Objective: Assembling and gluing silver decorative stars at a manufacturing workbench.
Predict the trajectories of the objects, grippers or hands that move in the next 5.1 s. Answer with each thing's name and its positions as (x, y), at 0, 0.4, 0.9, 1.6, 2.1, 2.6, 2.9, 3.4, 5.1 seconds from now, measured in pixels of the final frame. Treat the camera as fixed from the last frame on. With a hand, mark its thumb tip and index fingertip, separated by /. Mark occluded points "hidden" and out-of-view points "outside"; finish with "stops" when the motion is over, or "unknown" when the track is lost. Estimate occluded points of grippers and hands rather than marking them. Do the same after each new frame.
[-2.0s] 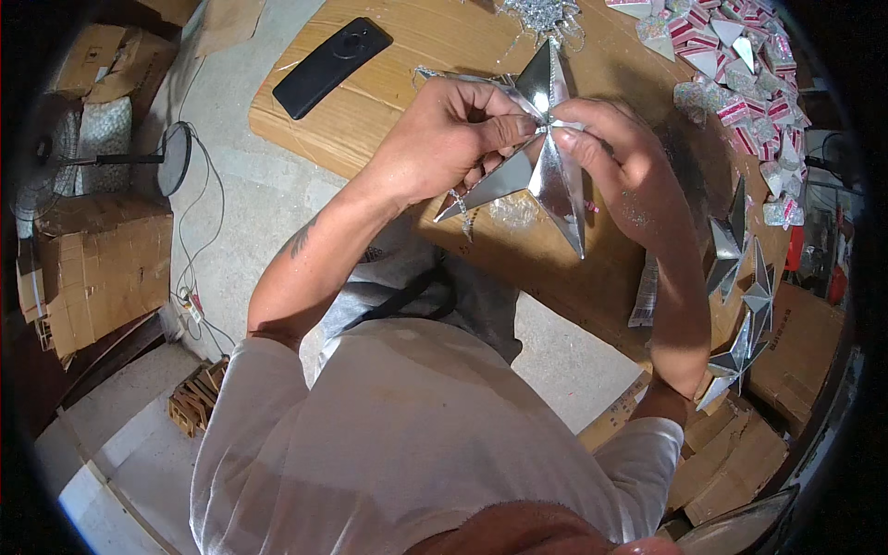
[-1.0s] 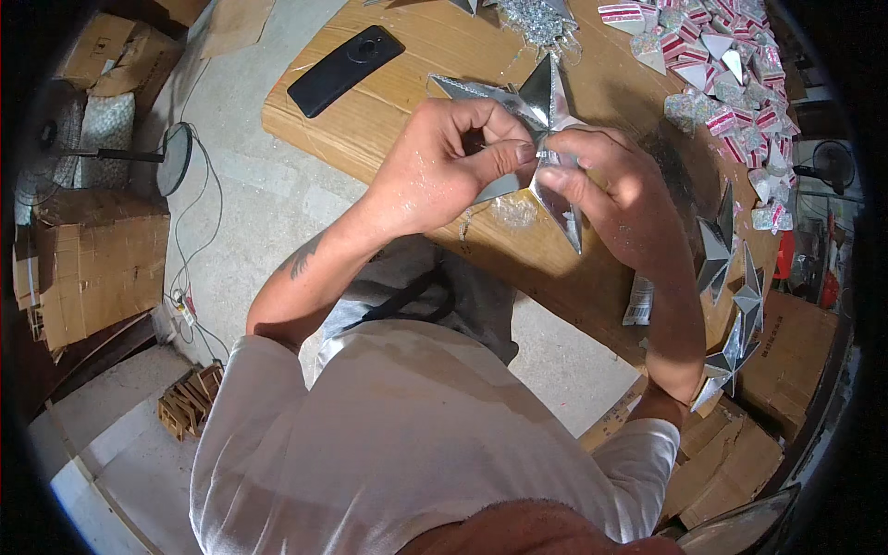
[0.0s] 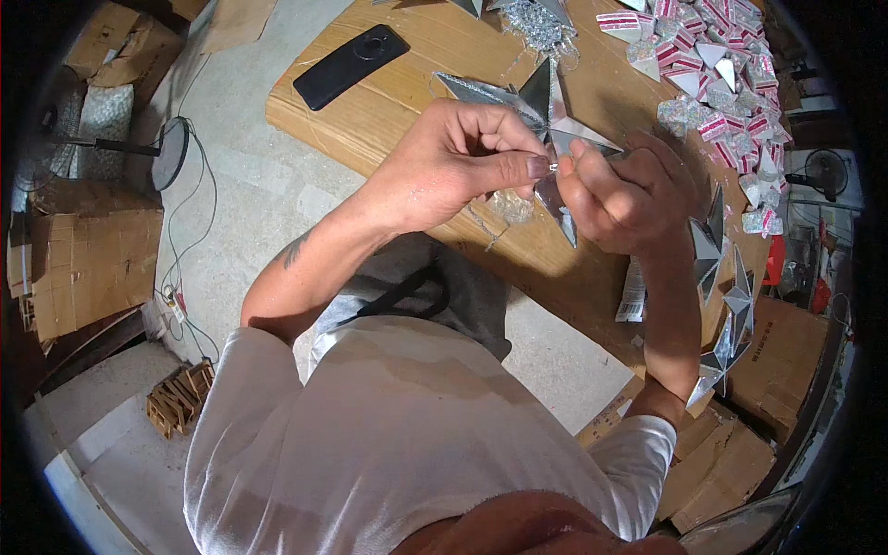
silver bead string with bell: (548, 168) (523, 143) (537, 134) (543, 132) (544, 131) (544, 132) (544, 132) (544, 133) (518, 138)
left hand: (545, 167)/(547, 174) (530, 135)/(522, 145) (526, 137)/(519, 141) (530, 134)/(522, 138) (531, 135)/(521, 137) (526, 133)/(520, 136) (528, 134)/(525, 137) (525, 134)/(523, 137) (505, 154)/(501, 155)
right hand: (572, 162)/(568, 172) (592, 134)/(591, 119) (571, 126)/(562, 122) (561, 137)/(560, 125) (560, 138)/(560, 121) (557, 137)/(559, 119) (556, 136)/(559, 120) (561, 135)/(562, 117) (570, 136)/(562, 116)

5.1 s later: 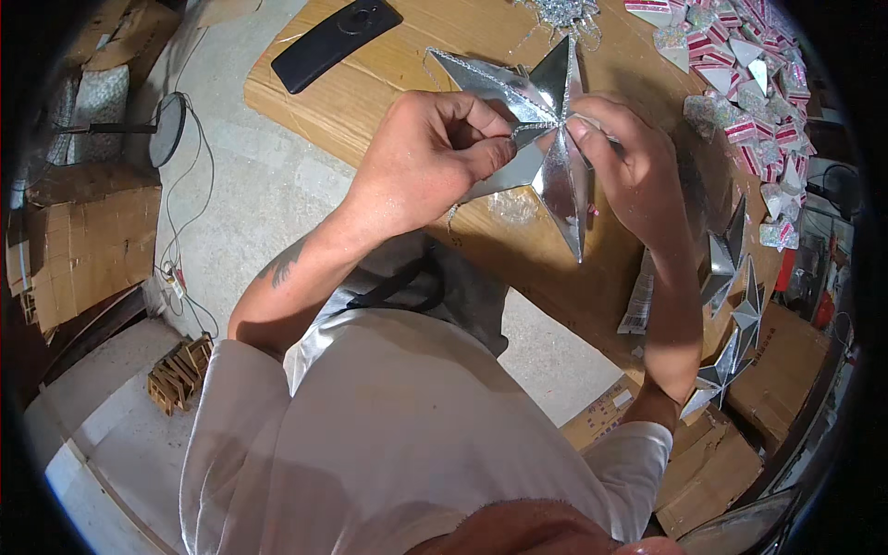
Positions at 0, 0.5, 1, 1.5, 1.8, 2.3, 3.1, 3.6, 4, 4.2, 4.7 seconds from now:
silver bead string with bell: (524, 129) (527, 131) (506, 143) (486, 162) (482, 167) (474, 180) (479, 177) (477, 179) (474, 178) (475, 177) (503, 160)
left hand: (508, 149)/(503, 149) (510, 155)/(512, 145) (486, 160)/(485, 156) (452, 186)/(446, 196) (444, 197)/(437, 209) (429, 214)/(426, 229) (430, 211)/(426, 227) (429, 214)/(426, 228) (417, 222)/(414, 229) (400, 212)/(391, 194) (521, 231)/(536, 137)
right hand: (587, 130)/(579, 105) (581, 128)/(572, 95) (575, 126)/(571, 94) (578, 127)/(571, 95) (581, 125)/(574, 93) (569, 122)/(572, 95) (578, 117)/(580, 89) (576, 119)/(579, 90) (572, 125)/(575, 101) (579, 123)/(573, 97) (568, 125)/(571, 99)

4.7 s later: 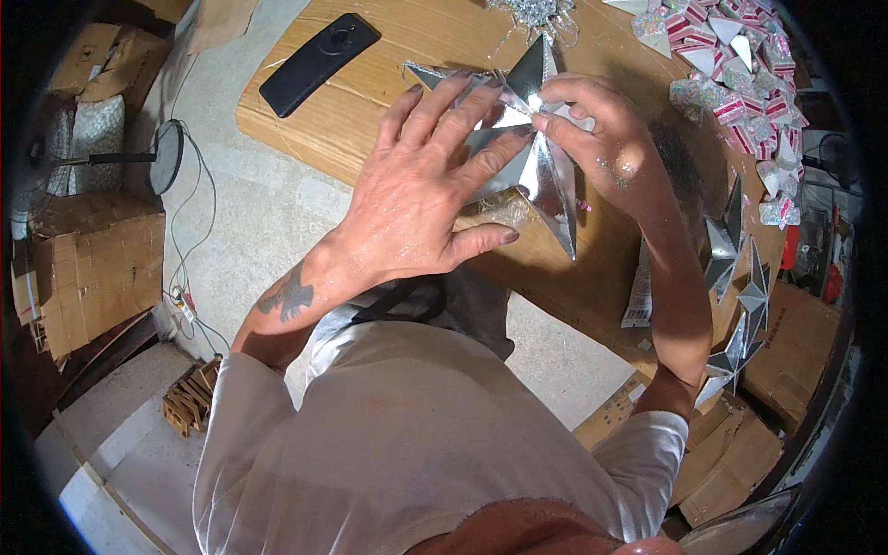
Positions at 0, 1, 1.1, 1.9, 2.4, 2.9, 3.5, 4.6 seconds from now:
silver bead string with bell: (486, 165) (510, 145) (506, 145) (473, 169) (482, 162) (494, 150) (468, 176) (494, 154)
left hand: (510, 233)/(516, 139) (494, 262)/(493, 159) (487, 261)/(488, 163) (460, 270)/(450, 178) (470, 264)/(467, 174) (479, 254)/(482, 166) (432, 272)/(429, 195) (473, 267)/(473, 150)
right hand: (547, 123)/(548, 96) (550, 121)/(548, 95) (553, 122)/(548, 94) (556, 131)/(548, 99) (561, 130)/(547, 97) (566, 131)/(550, 95) (558, 128)/(546, 107) (562, 125)/(551, 93)

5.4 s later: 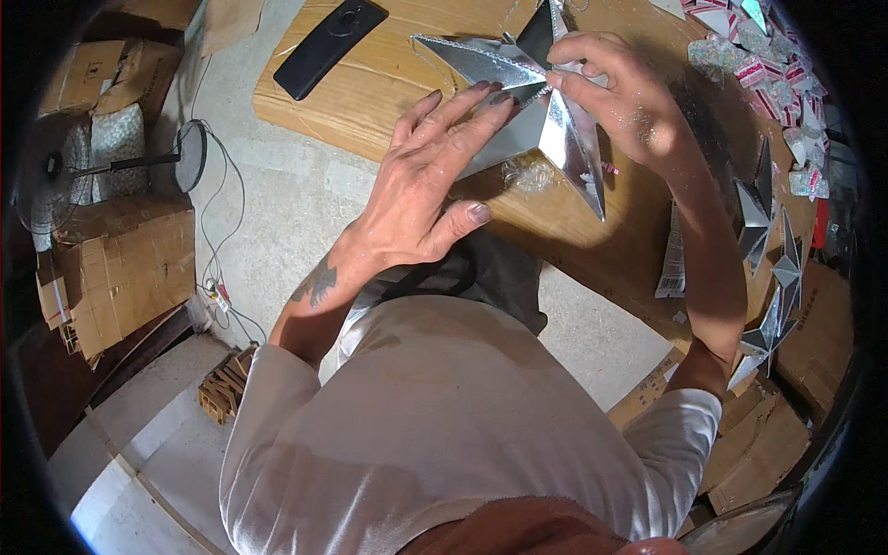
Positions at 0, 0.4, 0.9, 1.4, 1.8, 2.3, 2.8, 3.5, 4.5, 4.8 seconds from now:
silver bead string with bell: (522, 107) (442, 54) stops
silver bead string with bell: hidden hidden hidden hidden hidden hidden hidden outside (750, 55) (747, 188)
left hand: (499, 218)/(498, 103) (491, 202)/(459, 102) (465, 157)/(448, 88) (456, 112)/(446, 33) (417, 101)/(408, 34) (448, 91)/(448, 59) (431, 80)/(401, 26) outside outside (762, 182)/(773, 165)
right hand: (560, 80)/(557, 58) (595, 63)/(582, 49) (626, 91)/(612, 95) (632, 144)/(616, 146) (651, 177)/(635, 171) (704, 116)/(699, 107) (586, 21)/(590, 12) unknown

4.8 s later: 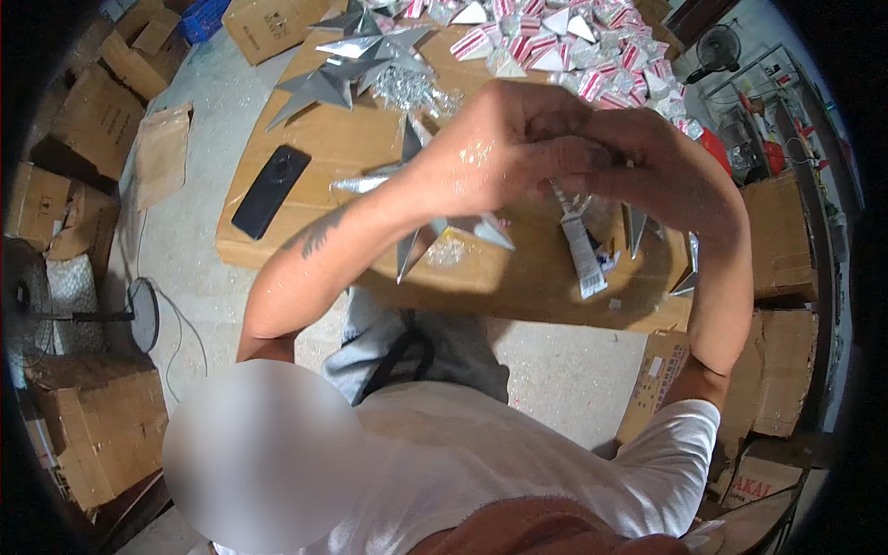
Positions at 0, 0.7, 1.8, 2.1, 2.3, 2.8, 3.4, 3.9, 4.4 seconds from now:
large silver star: (433, 194) (433, 194) (438, 182) stops
silver bead string with bell: (572, 173) (443, 293) (435, 182) (431, 181) (432, 182) stops
left hand: (576, 163)/(583, 147) (432, 314)/(420, 300) (432, 189)/(431, 200) (424, 193)/(425, 200) (417, 193)/(418, 194) (432, 194)/(428, 188) (430, 189)/(419, 173) (427, 193)/(414, 173) (424, 194)/(416, 170)
right hand: (573, 177)/(568, 162) (469, 292)/(468, 274) (462, 178)/(449, 163) (458, 177)/(445, 162) (461, 175)/(450, 163) (460, 167)/(452, 159) (460, 170)/(452, 160) (458, 173)/(449, 160) (450, 174)/(443, 157)

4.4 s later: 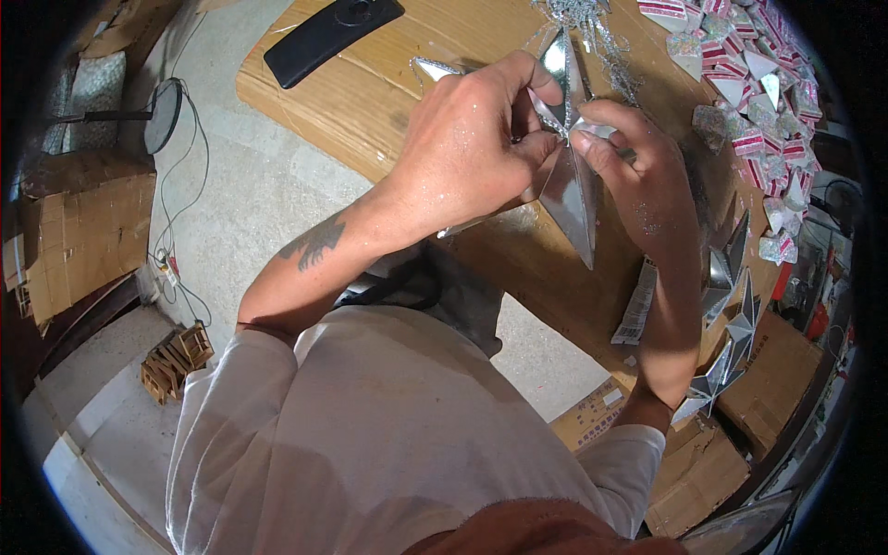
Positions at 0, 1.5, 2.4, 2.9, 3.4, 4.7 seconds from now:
silver bead string with bell: (563, 136) (553, 136) (496, 180) (490, 195) stops
left hand: (537, 140)/(544, 105) (539, 140)/(547, 98) (454, 219)/(449, 219) (445, 239)/(436, 248) (441, 240)/(435, 250) (432, 239)/(427, 248)

